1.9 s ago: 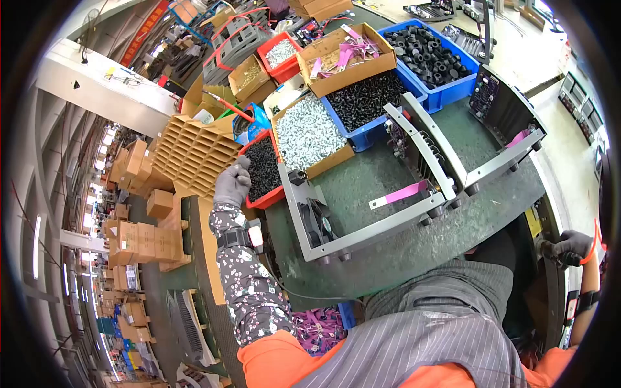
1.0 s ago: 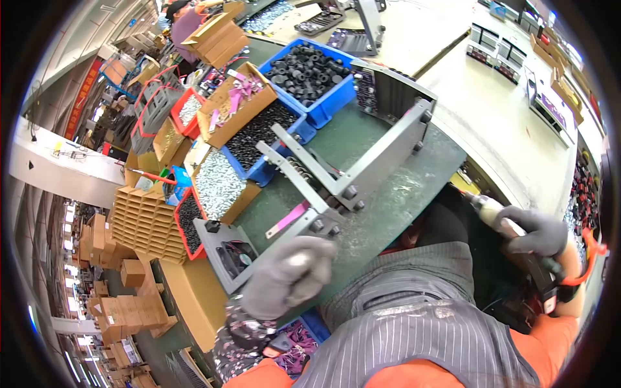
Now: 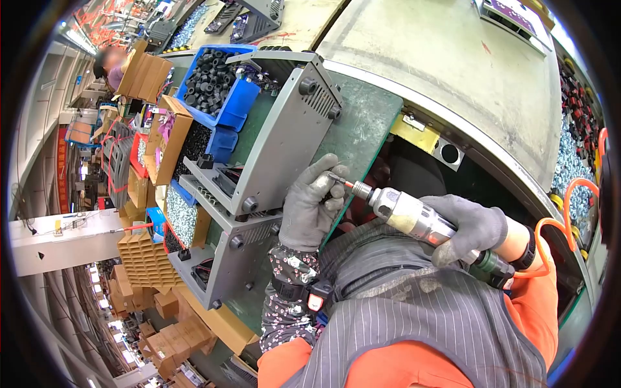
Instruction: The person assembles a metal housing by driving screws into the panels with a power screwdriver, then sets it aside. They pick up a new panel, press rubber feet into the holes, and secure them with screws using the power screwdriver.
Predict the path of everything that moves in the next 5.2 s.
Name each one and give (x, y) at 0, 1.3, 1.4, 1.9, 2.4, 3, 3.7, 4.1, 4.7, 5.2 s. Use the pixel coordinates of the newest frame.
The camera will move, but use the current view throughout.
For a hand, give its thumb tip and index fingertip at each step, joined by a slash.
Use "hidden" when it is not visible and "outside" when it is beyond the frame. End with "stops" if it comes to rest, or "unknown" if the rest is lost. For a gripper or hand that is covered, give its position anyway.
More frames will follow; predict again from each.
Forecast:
pneumatic power screwdriver: (427, 225) (428, 222) (430, 222) (452, 142) (444, 121) (437, 123) (431, 129) (433, 166) (422, 224) (416, 230)
gray metal housing: (281, 136) (281, 136) (281, 136) (281, 136) (305, 122) (308, 123) (303, 125) (288, 138) stops
left hand: (322, 168)/(332, 156) (320, 160)/(334, 166) (324, 162)/(334, 171) (326, 126)/(322, 132) (310, 52)/(302, 55) (310, 53)/(300, 59) (292, 84)/(280, 101) (319, 156)/(334, 144) (307, 171)/(329, 159) (305, 170)/(334, 163)
right hand: (437, 261)/(414, 227) (435, 257)/(414, 219) (438, 256)/(416, 220) (448, 171)/(438, 148) (441, 149)/(432, 129) (433, 153)/(414, 123) (425, 157)/(409, 126) (427, 207)/(416, 159) (423, 262)/(404, 220) (418, 262)/(392, 220)

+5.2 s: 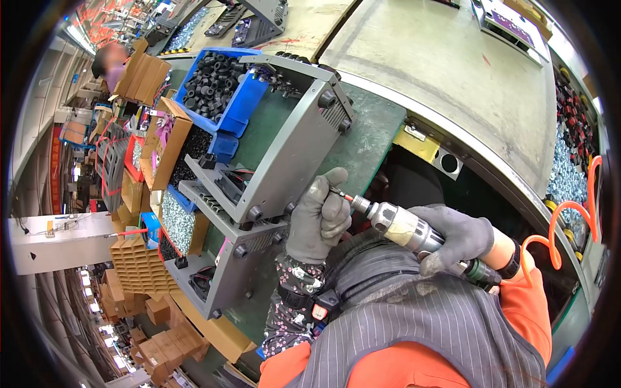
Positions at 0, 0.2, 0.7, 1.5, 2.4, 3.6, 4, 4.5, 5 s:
pneumatic power screwdriver: (422, 238) (428, 236) (441, 166) (437, 167) (423, 224) (430, 166) (428, 162) (431, 194) (389, 265)
gray metal housing: (289, 150) (289, 150) (289, 150) (289, 150) (289, 150) (297, 139) (298, 144) (294, 147) (294, 147)
left hand: (314, 178)/(344, 172) (321, 185)/(351, 180) (315, 119)/(284, 108) (302, 117)/(286, 124) (321, 171)/(340, 167) (303, 160)/(289, 152) (294, 169)/(291, 163) (306, 207)/(309, 195) (297, 234)/(311, 218)
right hand: (425, 269)/(398, 229) (438, 269)/(405, 234) (431, 187)/(423, 163) (429, 192)/(422, 165) (423, 253)/(401, 216) (420, 182)/(412, 164) (418, 177)/(409, 151) (426, 217)/(417, 194) (388, 296)/(370, 259)

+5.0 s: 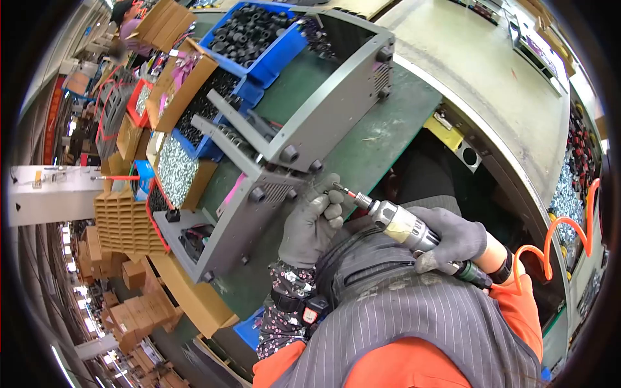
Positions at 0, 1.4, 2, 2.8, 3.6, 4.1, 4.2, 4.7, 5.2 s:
pneumatic power screwdriver: (419, 236) (377, 263) (361, 251) (384, 248) (384, 256) (377, 262) (378, 263) (383, 264) (377, 240)
gray metal housing: (238, 221) (238, 221) (247, 212) (241, 229) (241, 229) (241, 229) (241, 229) (241, 229) (248, 220)
left hand: (322, 192)/(338, 178) (292, 225)/(318, 223) (230, 199)/(222, 214) (299, 245)/(302, 230) (282, 214)/(297, 205) (276, 225)/(289, 211) (276, 226)/(292, 211) (273, 232)/(294, 219) (259, 215)/(243, 189)
right hand: (417, 269)/(399, 228) (378, 303)/(358, 257) (353, 283)/(345, 246) (384, 282)/(362, 240) (385, 289)/(365, 247) (378, 298)/(358, 256) (379, 299)/(359, 257) (393, 290)/(358, 266) (368, 264)/(353, 233)

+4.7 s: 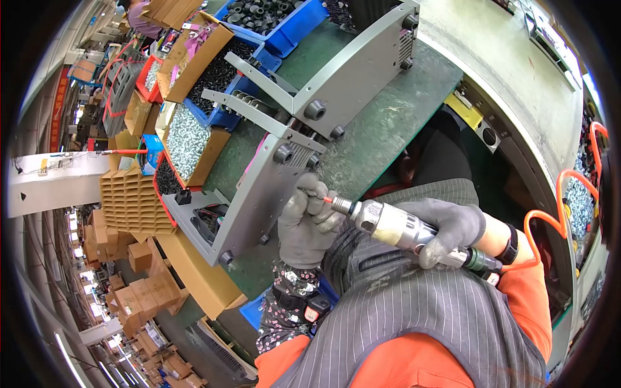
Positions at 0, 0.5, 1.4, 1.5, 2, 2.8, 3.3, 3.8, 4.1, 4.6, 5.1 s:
pneumatic power screwdriver: (412, 233) (404, 209) (415, 220) (415, 221) (408, 242) (414, 247) (410, 207) (401, 206) (401, 210) (420, 209) (502, 211)
gray metal housing: (254, 196) (263, 186) (254, 195) (254, 195) (254, 195) (254, 195) (254, 195) (268, 188) (274, 190) (264, 205) (264, 205)
left hand: (292, 196)/(316, 182) (277, 178)/(260, 151) (306, 205)/(324, 194) (311, 192)/(325, 182) (303, 184)/(317, 175) (319, 195)/(337, 179) (333, 215)/(321, 195) (271, 205)/(273, 199) (273, 220)/(278, 207) (132, 162)/(152, 160) (171, 171)/(168, 161)
right hand: (425, 262)/(384, 237) (395, 234)/(378, 202) (413, 250)/(393, 212) (416, 255)/(395, 214) (415, 274)/(387, 231) (422, 281)/(394, 242) (402, 235)/(390, 205) (393, 229)/(381, 201) (394, 233)/(382, 196) (423, 234)/(407, 209) (500, 231)/(492, 205)

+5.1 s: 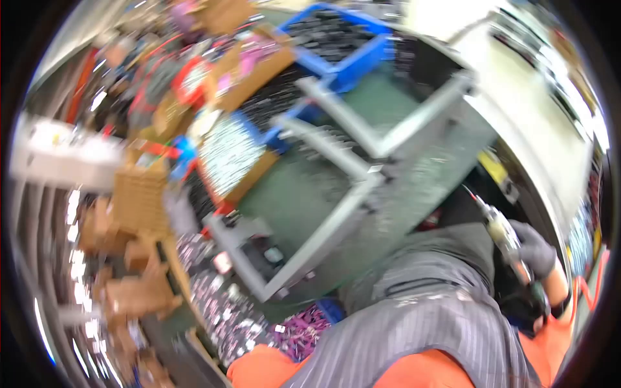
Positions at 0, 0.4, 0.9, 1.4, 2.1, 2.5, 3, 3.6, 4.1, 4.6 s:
pneumatic power screwdriver: (506, 242) (527, 206) (513, 170) stops
gray metal housing: (422, 112) (422, 112) (396, 112) (452, 75) (559, 107) outside stops
gray metal housing: (320, 228) (294, 240) (293, 238) (300, 167) (466, 38) (496, 26) outside hidden hidden hidden
gray conveyor pallet board: (529, 107) (529, 107) (529, 107) (529, 107) (529, 107) (546, 125) (502, 69) outside stops
red and black rocker switches: hidden hidden hidden hidden hidden hidden hidden hidden (539, 145) (554, 136)
left hand: (184, 198)/(181, 188) (211, 169)/(219, 152) (169, 175)/(179, 159) (169, 154)/(189, 146) outside (488, 3)/(489, 7) (424, 115)/(426, 102) stops
right hand: (506, 259)/(498, 239) (511, 188)/(514, 200) (443, 123)/(421, 82) (517, 100)/(515, 90) (577, 147)/(578, 145) (558, 193)/(557, 201) (535, 172)/(530, 164) (533, 157)/(532, 131) (537, 152)/(537, 145) (557, 138)/(559, 142)

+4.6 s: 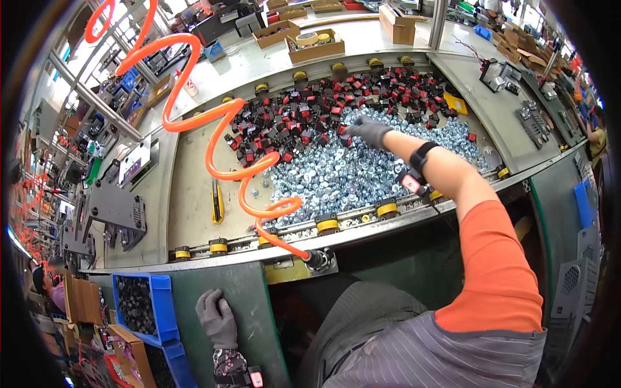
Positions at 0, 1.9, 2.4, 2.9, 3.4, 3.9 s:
gray conveyor pallet board: (500, 112) (500, 112) (497, 111) (494, 110) (442, 139) (352, 156)
red and black rocker switches: (344, 133) hidden (530, 144) (530, 144) (445, 176) (282, 227)

